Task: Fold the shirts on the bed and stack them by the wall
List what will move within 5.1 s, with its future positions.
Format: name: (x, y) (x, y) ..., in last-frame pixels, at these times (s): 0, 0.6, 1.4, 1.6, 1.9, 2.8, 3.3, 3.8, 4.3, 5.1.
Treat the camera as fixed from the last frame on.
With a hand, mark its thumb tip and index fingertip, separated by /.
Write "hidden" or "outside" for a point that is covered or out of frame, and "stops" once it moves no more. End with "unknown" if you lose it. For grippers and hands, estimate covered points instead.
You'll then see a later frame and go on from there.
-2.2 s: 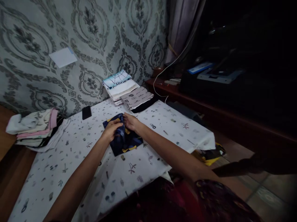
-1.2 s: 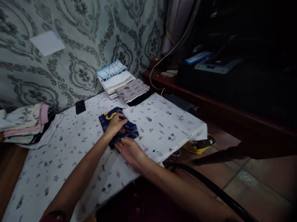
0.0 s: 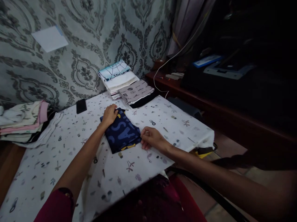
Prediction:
left hand: (117, 112)/(118, 109) (116, 121)/(117, 116) (106, 115)/(105, 117) (107, 115)/(104, 117) (104, 114)/(104, 116) (112, 156)/(113, 157) (111, 127)/(113, 120) (115, 121)/(116, 114) (125, 117)/(126, 110) (113, 137)/(114, 138)
right hand: (140, 138)/(142, 135) (134, 125)/(132, 126) (110, 121)/(111, 116) (110, 121)/(110, 115) (109, 122)/(110, 116) (109, 123)/(109, 118) (111, 132)/(107, 131) (107, 166)/(100, 149) (107, 166)/(101, 150) (115, 116)/(111, 111)

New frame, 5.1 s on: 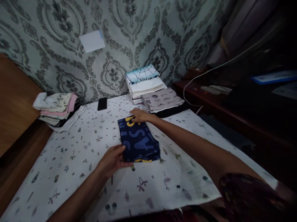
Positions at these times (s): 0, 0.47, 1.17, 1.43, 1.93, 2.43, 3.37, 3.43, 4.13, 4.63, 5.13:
navy shirt with blue and yellow letters: (138, 141) (132, 139) (159, 112) (163, 107) (153, 81) (144, 76) (144, 74) (144, 74) (140, 76) stops
left hand: (129, 144)/(129, 145) (122, 145)/(122, 142) (147, 112)/(142, 106) (150, 106)/(147, 100) (142, 80)/(138, 76) (134, 77)/(131, 73) (133, 73)/(129, 68) (134, 72)/(131, 65) (142, 81)/(142, 77) (71, 105)/(73, 100) (36, 101)/(40, 101)
right hand: (132, 120)/(130, 113) (139, 118)/(139, 116) (180, 98)/(176, 95) (181, 95)/(180, 94) (169, 71)/(169, 70) (154, 69)/(156, 69) (158, 67)/(159, 64) (156, 65)/(157, 62) (144, 76)/(143, 73) (143, 76)/(142, 75) (126, 119)/(127, 119)

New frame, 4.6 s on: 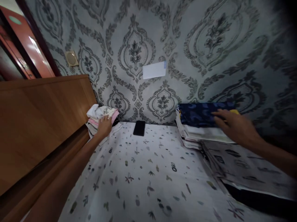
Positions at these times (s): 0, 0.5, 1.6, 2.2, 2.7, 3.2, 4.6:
white shirt with black text: (95, 112) (92, 112) outside outside outside (128, 162) (150, 219)
left hand: (112, 123)/(115, 119) (89, 113)/(91, 113) (105, 220)/(115, 218) outside (69, 208)/(70, 203) unknown
right hand: (213, 118)/(209, 115) (184, 188)/(179, 179) outside outside outside (225, 178)/(248, 184) (205, 197)/(208, 197)

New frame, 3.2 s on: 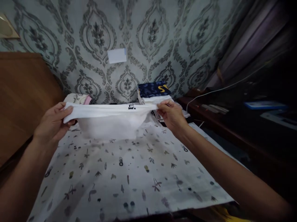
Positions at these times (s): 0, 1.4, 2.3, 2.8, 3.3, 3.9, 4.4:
white shirt with black text: (114, 120) (131, 152) (134, 147) (133, 147) (132, 149) (134, 150) (134, 155)
right hand: (156, 105)/(163, 106) (155, 130)/(156, 129) (155, 164)/(155, 162) (155, 163)/(156, 166) (172, 157)/(173, 152) (180, 153)/(179, 153) (178, 148)/(172, 144)

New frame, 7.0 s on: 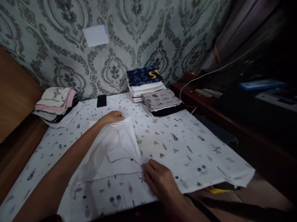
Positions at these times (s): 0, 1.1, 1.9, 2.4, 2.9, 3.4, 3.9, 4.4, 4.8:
white shirt with black text: (115, 149) (107, 146) (108, 150) (111, 150) (112, 150) (111, 150) (113, 149) stops
left hand: (124, 118)/(122, 120) (89, 142)/(91, 133) (123, 130)/(124, 121) (123, 127)/(125, 120) (128, 119)/(133, 119) (128, 115)/(128, 118) (118, 116)/(121, 115) (107, 120)/(104, 118) (108, 125)/(104, 119)
right hand: (148, 169)/(144, 174) (112, 164)/(107, 153) (120, 148)/(120, 137) (126, 152)/(123, 140) (139, 156)/(142, 154) (138, 163)/(141, 165) (137, 150)/(139, 148) (127, 120)/(126, 111) (127, 120)/(128, 117)

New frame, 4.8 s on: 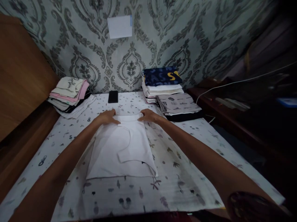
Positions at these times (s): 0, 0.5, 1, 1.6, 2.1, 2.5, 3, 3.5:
white shirt with black text: (123, 147) (122, 147) (127, 156) (122, 159) (122, 159) (118, 159) (124, 160) (123, 159)
left hand: (119, 123)/(115, 115) (118, 124)/(117, 122) (108, 150)/(112, 150) (100, 172)/(108, 171) (138, 169)/(140, 162) (152, 177)/(157, 164) (111, 155)/(112, 142) (118, 164)/(118, 144)
right hand: (139, 120)/(140, 118) (137, 123)/(141, 120) (150, 158)/(149, 156) (158, 179)/(149, 172) (148, 145)/(154, 152) (149, 141)/(155, 145) (145, 159)/(154, 163) (134, 157)/(132, 143)

